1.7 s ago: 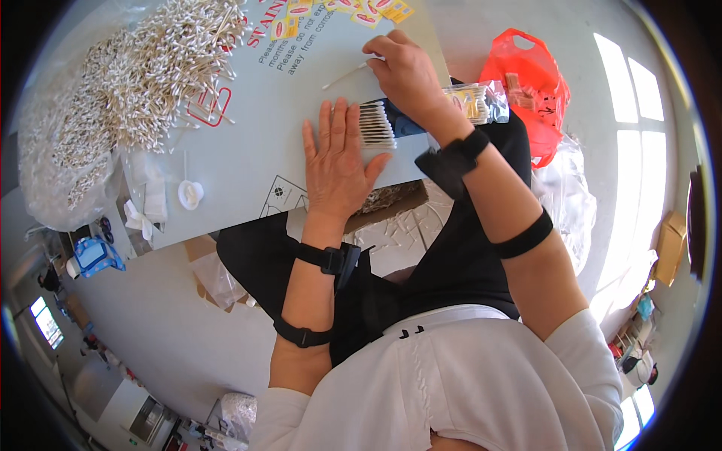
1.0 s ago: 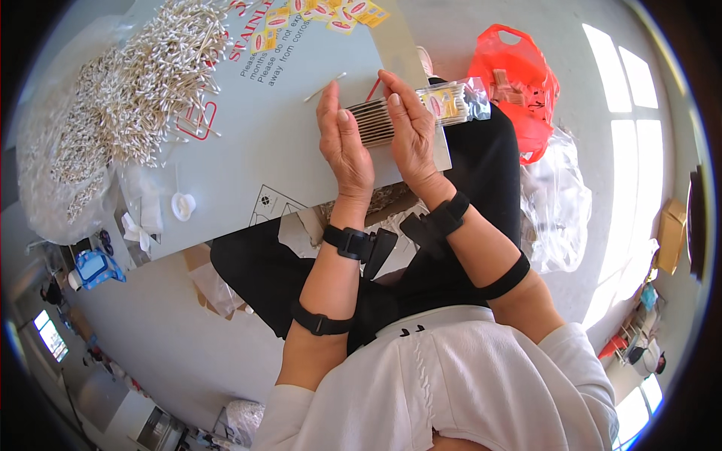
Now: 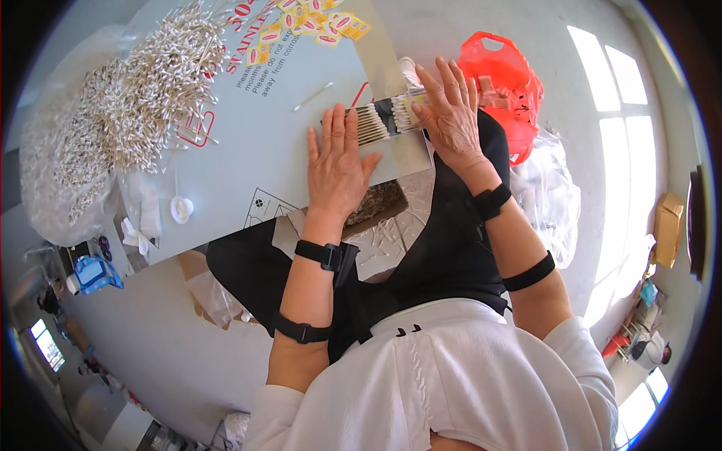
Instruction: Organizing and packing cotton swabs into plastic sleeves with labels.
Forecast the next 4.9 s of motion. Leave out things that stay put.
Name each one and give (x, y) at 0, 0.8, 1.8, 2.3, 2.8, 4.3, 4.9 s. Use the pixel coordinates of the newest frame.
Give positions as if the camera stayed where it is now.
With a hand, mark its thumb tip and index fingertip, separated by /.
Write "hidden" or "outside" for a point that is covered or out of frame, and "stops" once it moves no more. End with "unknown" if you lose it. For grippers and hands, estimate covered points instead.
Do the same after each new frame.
bundle of cotton swabs: (363, 125) (366, 123) (387, 118) (386, 115) (379, 117) (377, 112) (376, 112)
left hand: (375, 153)/(351, 110) (377, 154)/(351, 109) (403, 147)/(374, 103) (393, 138)/(380, 99) (384, 148)/(381, 144) (389, 142)/(387, 140) (387, 139)/(385, 138)
right hand: (411, 105)/(417, 67) (409, 114)/(403, 86) (409, 112)/(400, 86) (415, 109)/(425, 77) (412, 106)/(412, 85) stops

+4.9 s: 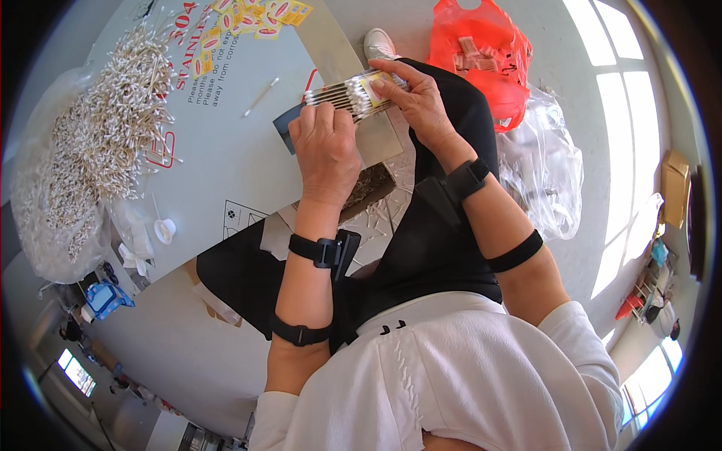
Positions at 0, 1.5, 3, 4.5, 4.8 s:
bundle of cotton swabs: (333, 99) (333, 102) (341, 103) (365, 97) hidden
left hand: (350, 126)/(346, 126) (287, 99)/(288, 76) (313, 97)/(309, 74) (323, 81)/(325, 50) (332, 90)/(314, 66)
right hand: (373, 83)/(367, 65) (381, 75)/(387, 61) (374, 68)/(366, 62) (384, 62)/(373, 55) (400, 76)/(397, 61)

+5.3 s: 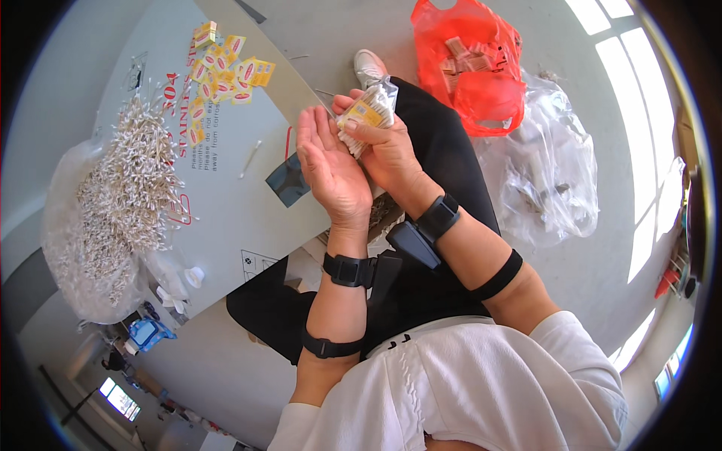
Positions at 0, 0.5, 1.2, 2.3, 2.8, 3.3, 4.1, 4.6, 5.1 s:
clear plastic sleeve with yellow label: (368, 114) (368, 113) (378, 105) (335, 210) (329, 195) (323, 195) (331, 190) (320, 190) (323, 184)
left hand: (298, 145)/(304, 111) (311, 170)/(330, 142) (296, 145)/(336, 118) (346, 228)/(338, 201) (344, 204)/(325, 203) (324, 191)/(322, 184) (334, 182)/(330, 177) (329, 189)/(328, 172) (330, 195)/(324, 163)
right hand: (352, 118)/(357, 92) (359, 107)/(361, 89) (357, 106)/(358, 89) (334, 173)/(310, 178) (332, 171)/(313, 193) (340, 196)/(332, 188) (342, 193)/(336, 188) (338, 193)/(328, 186) (321, 190)/(332, 165)

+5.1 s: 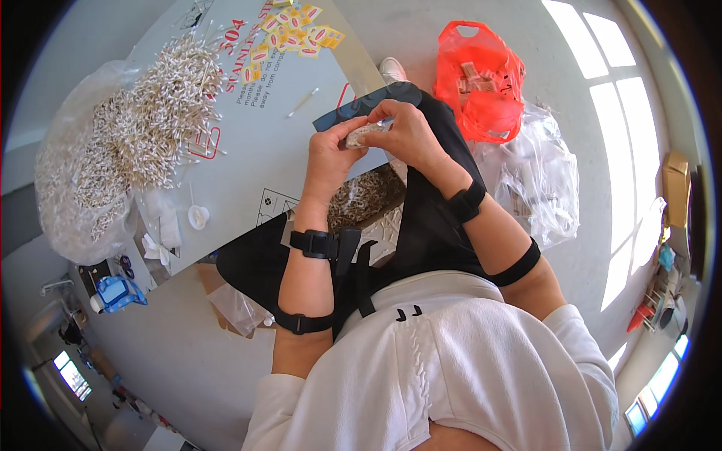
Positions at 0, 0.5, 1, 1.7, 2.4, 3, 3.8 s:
clear plastic sleeve with yellow label: (364, 135) (360, 139) (357, 138) (360, 128) (367, 130) (358, 139) (351, 150)
left hand: (368, 146)/(368, 119) (369, 144)/(370, 119) (371, 144)/(371, 119) (370, 139)/(364, 114) (358, 136)/(356, 133) (341, 131)/(343, 122) (367, 146)/(366, 143)
right hand: (363, 138)/(375, 122) (359, 136)/(377, 126) (359, 136)/(378, 128) (359, 132)/(377, 127) (382, 135)/(383, 125) (364, 133)/(367, 122) (360, 127)/(362, 130)

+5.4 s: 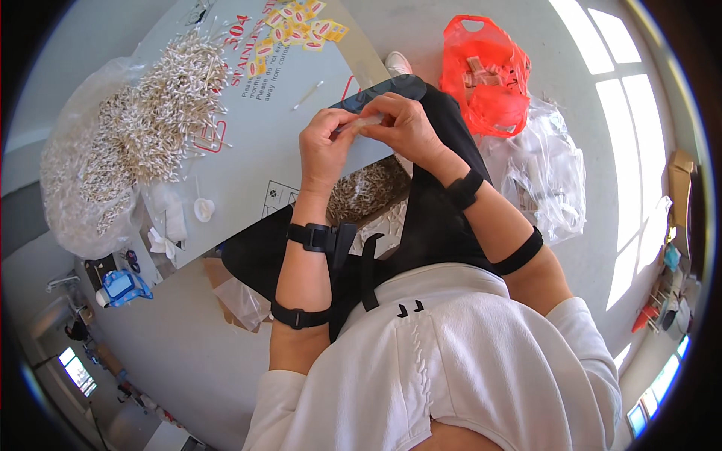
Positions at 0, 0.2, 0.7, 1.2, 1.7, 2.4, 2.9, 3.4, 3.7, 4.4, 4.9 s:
clear plastic sleeve with yellow label: (361, 124) (363, 126) (366, 129) (347, 121) (365, 123) (368, 123) (365, 119) (367, 130) (370, 134) (355, 123) (342, 130)
left hand: (358, 130)/(354, 119) (361, 133)/(356, 120) (359, 132)/(358, 123) (342, 121)/(336, 124) (372, 131)/(342, 94) (351, 132)/(341, 130) (352, 127)/(338, 118) (371, 139)/(352, 119) (357, 127)/(346, 121) (371, 134)/(350, 97) (348, 123)/(354, 105)
right hand: (365, 131)/(366, 117) (374, 130)/(370, 117) (365, 140)/(363, 115) (369, 108)/(366, 111) (381, 87)/(368, 112) (393, 84)/(378, 109) (390, 91)/(375, 115) (394, 87)/(378, 120) (390, 94)/(376, 122) (390, 99)/(365, 121) (360, 154)/(354, 149)

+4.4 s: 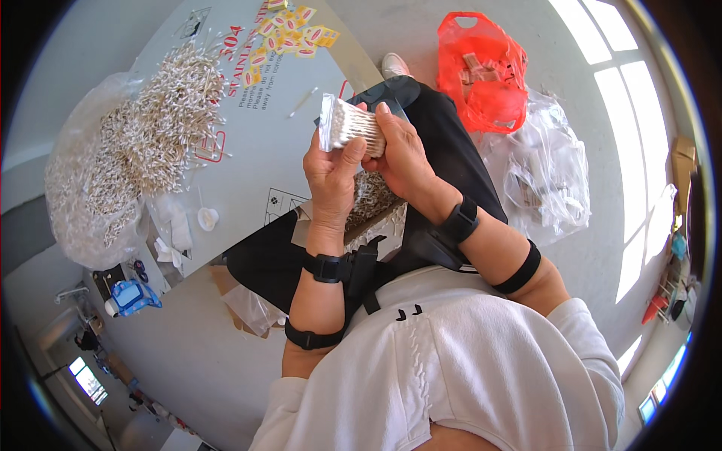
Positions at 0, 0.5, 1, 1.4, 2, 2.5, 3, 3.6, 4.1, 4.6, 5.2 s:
clear plastic sleeve with yellow label: (351, 127) (337, 135) (342, 134) (347, 133) (354, 151) (349, 155) (346, 159) (350, 150) (344, 151) (338, 155) (337, 201)
left hand: (365, 137)/(343, 102) (340, 128)/(347, 109) (353, 127)/(357, 111) (357, 127)/(352, 110) (357, 139)/(347, 128) (377, 116)/(352, 85) (313, 135)/(301, 118) (355, 153)/(317, 132) (351, 157)/(314, 133) (300, 162)/(316, 157) (303, 220)/(305, 189)
right hand: (384, 102)/(360, 125) (355, 158)/(349, 153) (349, 167)/(345, 160) (349, 168)/(345, 149) (356, 134)/(352, 126) (376, 125)/(370, 123) (377, 153)/(384, 159) (372, 149)/(361, 126) (349, 141)/(357, 134) (353, 133)/(356, 141) (345, 146)/(351, 174)

